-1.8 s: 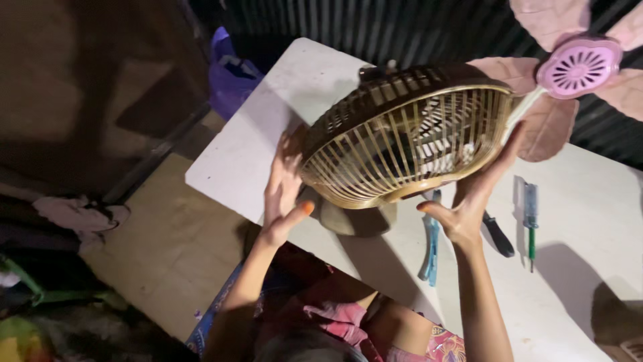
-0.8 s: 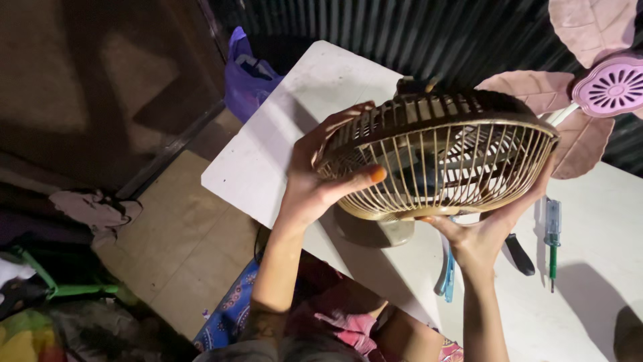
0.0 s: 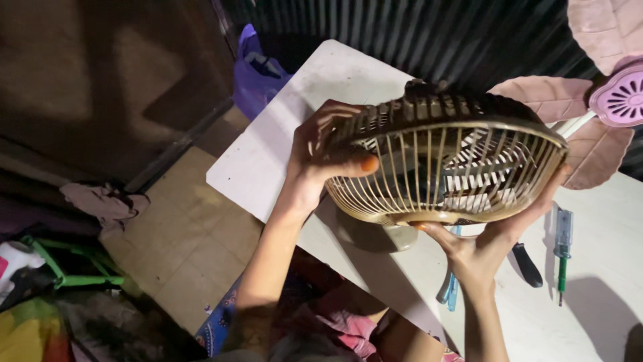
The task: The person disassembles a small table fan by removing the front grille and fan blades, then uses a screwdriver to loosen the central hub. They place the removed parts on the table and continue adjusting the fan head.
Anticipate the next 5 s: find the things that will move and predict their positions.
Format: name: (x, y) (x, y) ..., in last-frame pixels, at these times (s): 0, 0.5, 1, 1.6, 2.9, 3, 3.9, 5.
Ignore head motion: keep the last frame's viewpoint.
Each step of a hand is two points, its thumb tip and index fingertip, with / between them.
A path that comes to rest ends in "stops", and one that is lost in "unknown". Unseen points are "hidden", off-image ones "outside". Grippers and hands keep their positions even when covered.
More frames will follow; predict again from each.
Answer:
brown table fan: (427, 151) (416, 122) (412, 123) (411, 134) (423, 148) (431, 146) (432, 166) (442, 172)
round wire front grille: (444, 178) (438, 104) (428, 97) (426, 112) (408, 177) (416, 173) (426, 192) (439, 198)
black-handled screwdriver: (525, 262) (525, 262) (525, 262) (525, 262) (525, 262) (525, 262) (525, 262) (582, 281)
left hand: (370, 169)/(364, 118) (374, 31)/(376, 25) (387, 148)/(327, 82) (361, 169)/(337, 90) (316, 121)/(319, 70) (317, 117)/(322, 47) (527, 166)/(541, 141) (550, 153)/(541, 135)
right hand: (415, 226)/(558, 174) (511, 123)/(542, 84) (536, 119)/(530, 93) (402, 192)/(508, 142) (418, 234)/(521, 216) (442, 243)/(545, 230) (458, 229)/(515, 215) (543, 306)/(564, 290)

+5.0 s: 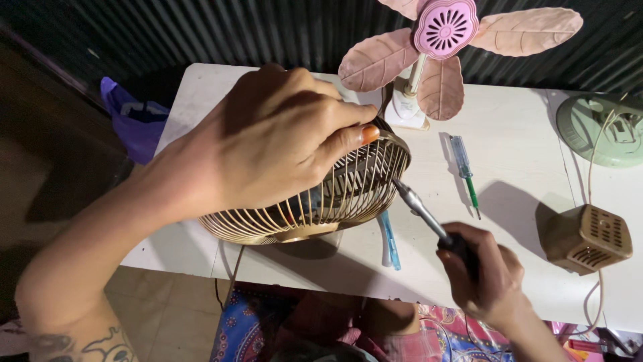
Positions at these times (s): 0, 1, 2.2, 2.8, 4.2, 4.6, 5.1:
brown table fan: (306, 176) (314, 188) (310, 177) (307, 183) (303, 182) stops
round wire front grille: (311, 201) (317, 211) (314, 202) (311, 207) (302, 206) stops
black-handled screwdriver: (437, 229) (438, 191) (415, 229) stops
green screwdriver with clear blue handle: (466, 174) (466, 174) (540, 179) (436, 194) (437, 195) (418, 194) (426, 196)
left hand: (360, 136)/(359, 117) (360, 144)/(362, 121) (372, 160)/(377, 119) (357, 164)/(363, 127) (354, 165)/(361, 122) (349, 161)/(355, 128) (352, 152)/(352, 118)
right hand: (445, 248)/(453, 228) (431, 201)/(441, 201) (553, 197)/(564, 182) (447, 212)/(453, 217) (450, 216)/(469, 220) (422, 208)/(426, 211) (437, 224)/(450, 223)

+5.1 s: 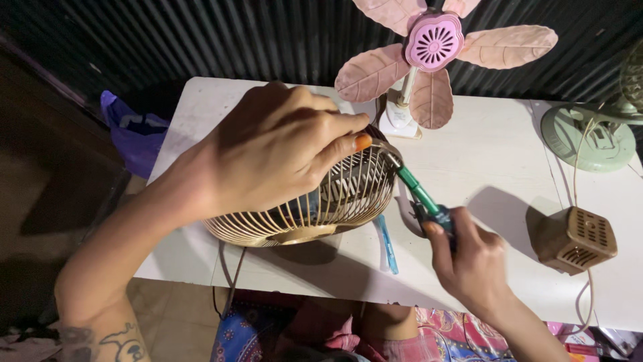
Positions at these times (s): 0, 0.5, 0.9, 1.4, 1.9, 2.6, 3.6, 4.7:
brown table fan: (304, 186) (306, 184) (303, 179) (309, 180) (310, 186) (308, 183) (309, 187) (318, 177)
round wire front grille: (304, 208) (306, 207) (300, 203) (306, 203) (307, 209) (305, 206) (309, 212) (318, 203)
green screwdriver with clear blue handle: (422, 198) (402, 194) (417, 188) (439, 189) (441, 185) (463, 198) (428, 204) (425, 191)
left hand: (356, 155)/(355, 126) (356, 157)/(356, 127) (349, 138)/(350, 112) (358, 144)/(355, 119) (362, 152)/(359, 124) (359, 135)/(363, 122) (361, 146)/(338, 141) (366, 130)/(349, 117)
right hand: (432, 226)/(445, 225) (407, 214)/(405, 228) (423, 209)/(441, 215) (456, 212)/(474, 213) (454, 208)/(476, 203) (477, 223)/(510, 218) (438, 234)/(467, 241) (443, 228)/(453, 236)

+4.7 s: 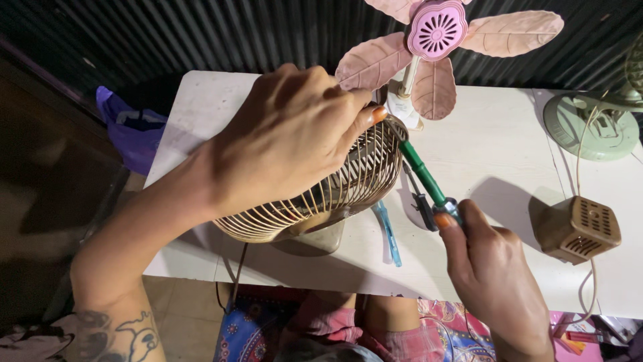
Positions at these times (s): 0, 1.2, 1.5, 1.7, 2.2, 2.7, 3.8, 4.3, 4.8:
brown table fan: (313, 171) (314, 166) (313, 169) (311, 169) (313, 177) (306, 176) (296, 172) (298, 168) (299, 165)
round wire front grille: (313, 199) (316, 195) (314, 198) (314, 198) (324, 203) (306, 197) (297, 200) stops
green screwdriver with clear blue handle: (427, 181) (418, 186) (423, 186) (433, 181) (403, 199) (407, 196) (427, 164) (425, 160) (455, 136)
left hand: (363, 119)/(344, 106) (364, 134)/(342, 129) (366, 132)/(340, 123) (362, 135)/(334, 132) (369, 143)/(352, 111) (358, 125)/(320, 134) (381, 100)/(339, 113) (374, 104)/(335, 106) (338, 122)/(329, 109)
right hand: (446, 220)/(457, 227) (431, 224)/(434, 230) (437, 221)/(434, 230) (459, 225)/(460, 225) (401, 232)/(392, 239) (409, 231)/(407, 238) (428, 210)/(465, 221) (432, 207)/(472, 212) (494, 163)/(494, 167)

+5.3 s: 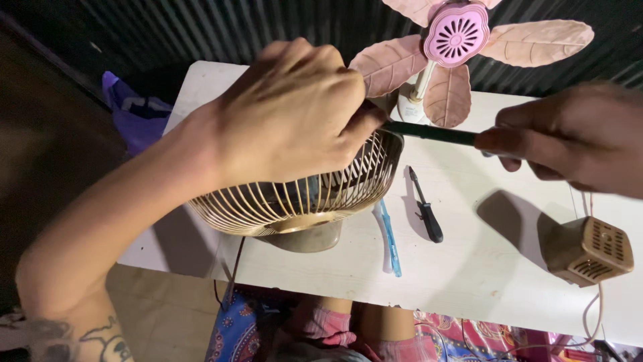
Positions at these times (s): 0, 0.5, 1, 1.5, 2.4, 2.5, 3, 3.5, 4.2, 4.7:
brown table fan: (301, 164) (289, 165) (321, 135) (327, 139) (327, 142) (328, 141) (329, 138) (316, 163) (331, 159) (331, 159)
round wire front grille: (301, 196) (274, 216) (296, 179) (301, 184) (291, 190) (289, 191) (299, 186) (364, 199) (380, 304) (486, 246)
green screwdriver with clear blue handle: (447, 136) (466, 136) (425, 160) (369, 193) (359, 195) (357, 194) (333, 163) (384, 154) (476, 274) outside
left hand: (371, 124)/(319, 129) (333, 258)/(315, 132) (327, 207)/(222, 153) (252, 172)/(245, 141) (245, 181)/(252, 141) (246, 182)/(252, 146) (253, 161)/(247, 136) (258, 175)/(251, 143) (326, 296)/(323, 279) (408, 224)/(412, 214)
right hand: (497, 146)/(525, 166) (492, 132)/(491, 156) (521, 194)/(528, 198) (388, 226)/(438, 227) (373, 220)/(418, 212) (368, 218)/(417, 209) (349, 186)/(395, 176) (429, 137)/(446, 133) (440, 283)/(456, 292) (601, 298)/(588, 298)

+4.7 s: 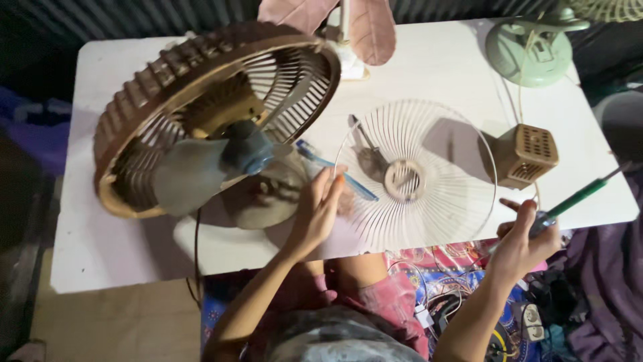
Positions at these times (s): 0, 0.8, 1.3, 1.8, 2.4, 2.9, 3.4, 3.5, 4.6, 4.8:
brown table fan: (226, 131) (226, 131) (226, 131) (226, 131) (226, 131) (226, 131) (226, 131) (226, 131) (180, 64) (195, 90)
round wire front grille: (412, 178) (433, 108) stops
green screwdriver with clear blue handle: (571, 202) (459, 188) (450, 184) (448, 180) (453, 181) (454, 179) (422, 172) (412, 167) (401, 175) (401, 192)
left hand: (341, 173)/(346, 163) (400, 128)/(368, 111) (340, 267)/(345, 268) (339, 226)/(347, 230) (341, 213)/(350, 223) (348, 230)/(347, 224) (234, 257)/(195, 237) (147, 230)/(42, 225) outside (9, 37)/(11, 1)
right hand: (528, 199)/(518, 202) (448, 203)/(440, 210) (439, 199)/(433, 202) (435, 193)/(432, 199) (433, 191)/(432, 201) (433, 189)/(436, 193) (419, 187)/(429, 182) (414, 183)/(424, 176) (407, 191)/(417, 175) (396, 187)/(413, 162)

